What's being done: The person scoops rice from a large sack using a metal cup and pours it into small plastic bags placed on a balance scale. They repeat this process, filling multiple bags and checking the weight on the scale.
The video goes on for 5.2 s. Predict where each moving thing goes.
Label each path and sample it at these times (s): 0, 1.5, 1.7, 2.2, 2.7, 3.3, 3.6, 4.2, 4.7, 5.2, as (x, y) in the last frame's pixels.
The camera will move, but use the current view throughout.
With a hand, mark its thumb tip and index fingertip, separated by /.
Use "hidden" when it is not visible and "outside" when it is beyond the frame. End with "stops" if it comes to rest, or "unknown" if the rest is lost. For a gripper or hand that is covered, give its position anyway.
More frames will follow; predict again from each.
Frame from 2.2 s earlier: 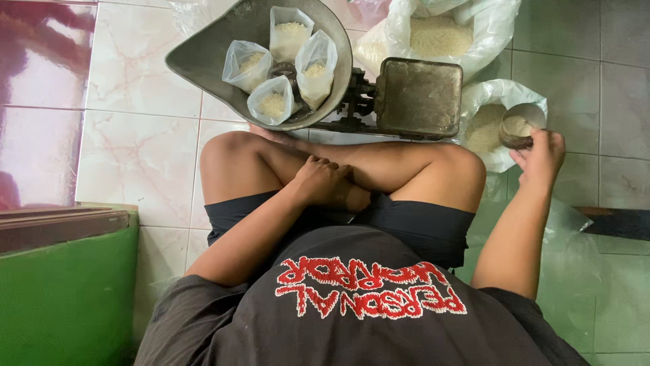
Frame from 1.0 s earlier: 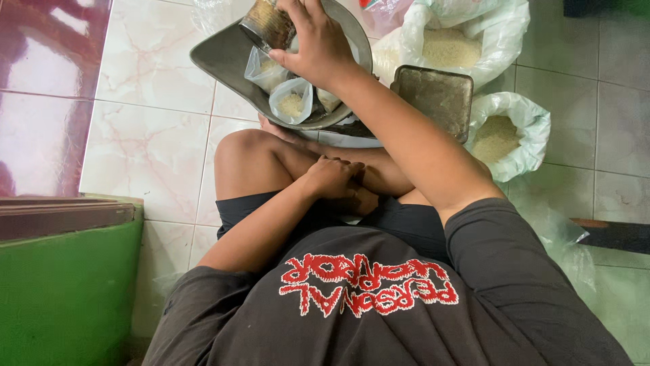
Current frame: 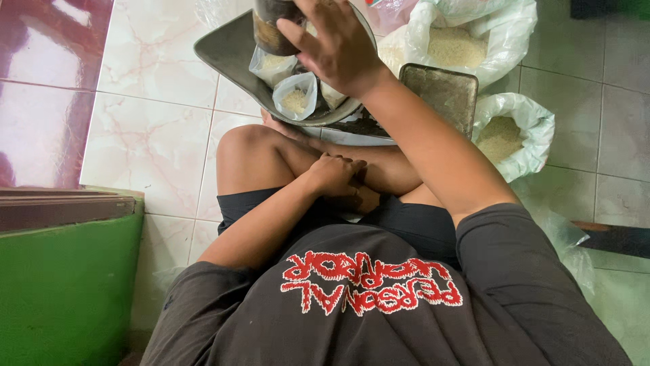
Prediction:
metal cup: (278, 24) (471, 95) (469, 94) (471, 95) (469, 94) (468, 93) (467, 96) (518, 137) (500, 131) (508, 136)
small plastic bag of rice: (271, 66) (276, 48) stops
small plastic bag of rice: (296, 98) (296, 98) (296, 98) (296, 98) (304, 93) (311, 96) (305, 96) (299, 93) stops
left hand: (355, 193)/(361, 166) (271, 66)/(259, 59) (288, 55)/(264, 53) (252, 37)/(245, 48) (308, 112)/(291, 97) (301, 87)/(288, 101) (295, 101)/(300, 72) (262, 106)/(248, 86) (297, 124)/(285, 100) (300, 125)/(277, 103)
right hand: (302, 45)/(287, 23) (482, 110)/(492, 98) (481, 108)/(491, 98) (482, 109)/(491, 97) (481, 108)/(490, 98) (479, 108)/(489, 98) (479, 108)/(489, 98) (528, 143)/(544, 139) (482, 145)/(507, 131) (520, 137)/(524, 137)

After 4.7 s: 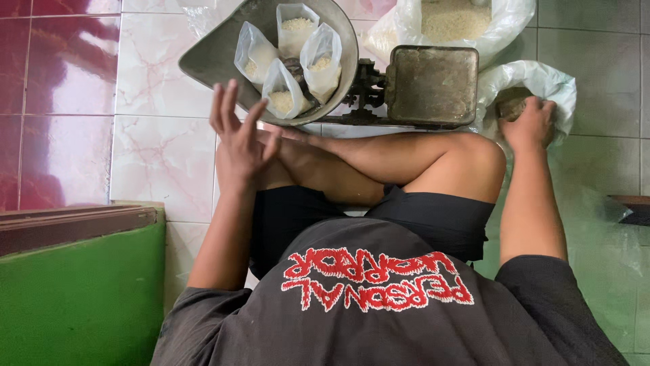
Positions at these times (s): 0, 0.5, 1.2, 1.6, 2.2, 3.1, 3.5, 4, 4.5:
metal cup: (515, 105) (524, 109) (396, 25) (324, 24) (430, 20) (508, 106) (524, 110) (504, 58) (339, 23)
left hand: (279, 125)/(266, 102) (280, 126)/(259, 106) (249, 102)/(227, 82) (252, 102)/(229, 83) stops
right hand: (495, 122)/(524, 104) (537, 109)/(543, 109) (411, 38)/(431, 11) (330, 56)/(340, 4) (420, 50)/(465, 9) (492, 123)/(512, 106) (539, 112)/(540, 110) (523, 77)/(522, 65) (343, 42)/(363, 7)

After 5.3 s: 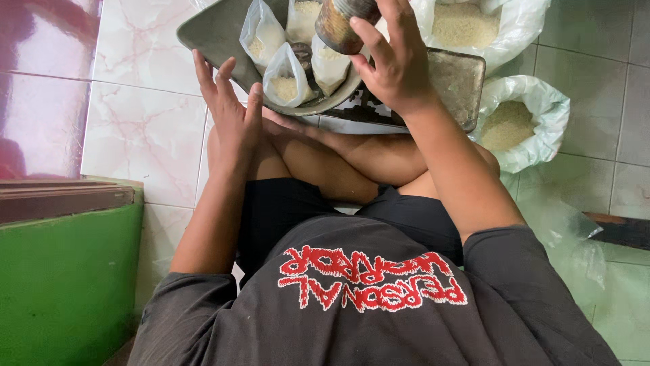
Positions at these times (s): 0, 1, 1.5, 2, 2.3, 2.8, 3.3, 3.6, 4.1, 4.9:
metal cup: (345, 22) (498, 125) (508, 120) (495, 125) (493, 128) (537, 131) (544, 129) (552, 128) (551, 113) (335, 149)
left hand: (257, 85)/(236, 62) (260, 86)/(236, 62) (258, 86)/(235, 62) (259, 87)/(237, 64) (260, 88)/(238, 66) (259, 87)/(238, 64) (258, 87)/(237, 65) (259, 87)/(238, 64) (254, 94)/(225, 67) (346, 175)/(304, 101)
right hand: (357, 45)/(359, 22) (482, 132)/(501, 120) (512, 126)/(524, 117) (482, 132)/(499, 118) (484, 137)/(488, 123) (527, 137)/(551, 126) (528, 134)/(558, 125) (538, 132)/(569, 125) (585, 126)/(561, 117) (410, 150)/(384, 119)

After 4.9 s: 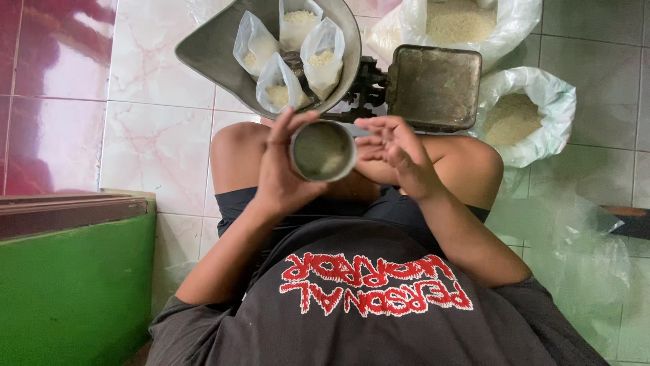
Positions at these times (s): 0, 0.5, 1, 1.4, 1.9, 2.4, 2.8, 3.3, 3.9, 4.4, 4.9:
metal cup: (322, 150) (245, 88) (245, 78) (248, 79) (250, 80) (253, 78) (254, 80) (252, 78) (232, 41) (306, 28) (318, 31)
left hand: (336, 175)/(288, 105) (248, 102)/(216, 60) (234, 79)/(240, 48) (232, 74)/(252, 51) (236, 74)/(255, 51) (242, 72)/(259, 55) (240, 72)/(258, 52) (234, 76)/(257, 55) (250, 73)/(202, 16) (292, 33)/(321, 4) (313, 36)/(336, 16)
right hand: (396, 148)/(374, 118) (401, 117)/(409, 100) (403, 113)/(408, 100) stops

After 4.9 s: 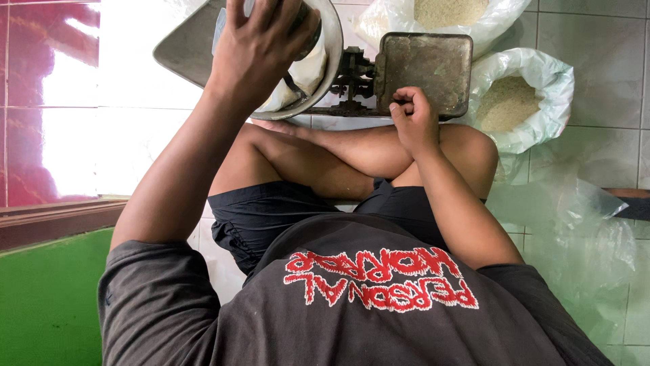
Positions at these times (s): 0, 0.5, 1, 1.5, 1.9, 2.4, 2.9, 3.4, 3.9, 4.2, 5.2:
metal cup: (295, 28) (370, 158) (517, 96) (512, 96) (509, 100) (489, 110) (354, 171) (224, 88) (236, 79) (241, 70) (478, 95)
left hand: (291, 34)/(312, 11) (365, 178)/(362, 124) (325, 171)/(329, 131) (326, 168)/(327, 132) (327, 166)/(327, 132) (343, 171)/(347, 134) (356, 199)/(338, 129) (225, 99)/(214, 64) (223, 74)/(244, 59) (235, 59)/(243, 57) (341, 159)/(339, 122)
right hand: (395, 105)/(397, 94) (398, 162)/(376, 125) (522, 97)/(547, 84) (491, 109)/(521, 93) (520, 99)/(528, 98) (515, 111)/(501, 93) (384, 152)/(357, 140) (359, 145)/(354, 138) (357, 144)/(354, 133) (358, 145)/(355, 133) (478, 102)/(496, 87)

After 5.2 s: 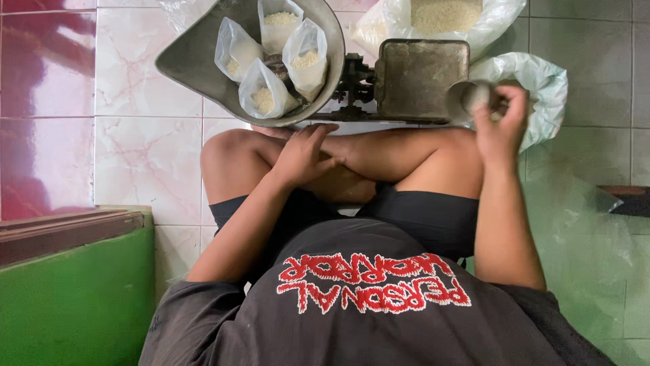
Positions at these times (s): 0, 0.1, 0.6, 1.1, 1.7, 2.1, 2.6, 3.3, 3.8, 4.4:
metal cup: (473, 101) (501, 99) (489, 109) (493, 110) (404, 143) (299, 142) (233, 92) (243, 89) (367, 173) (507, 107)
left hand: (341, 165)/(338, 129) (340, 166)/(335, 136) (336, 180)/(335, 153) (336, 179)/(337, 160) (360, 185)/(360, 135) (305, 167)/(278, 119) (213, 103)/(231, 66) (233, 105)/(248, 66) (356, 183)/(364, 145) (337, 179)/(337, 152)
right hand: (474, 108)/(491, 93) (507, 103)/(526, 93) (472, 118)/(496, 105) (501, 114)/(509, 101) (421, 131)/(416, 115) (377, 137)/(362, 131) (359, 141)/(357, 134) (359, 148)/(357, 135) (389, 166)/(366, 139) (509, 104)/(532, 96)

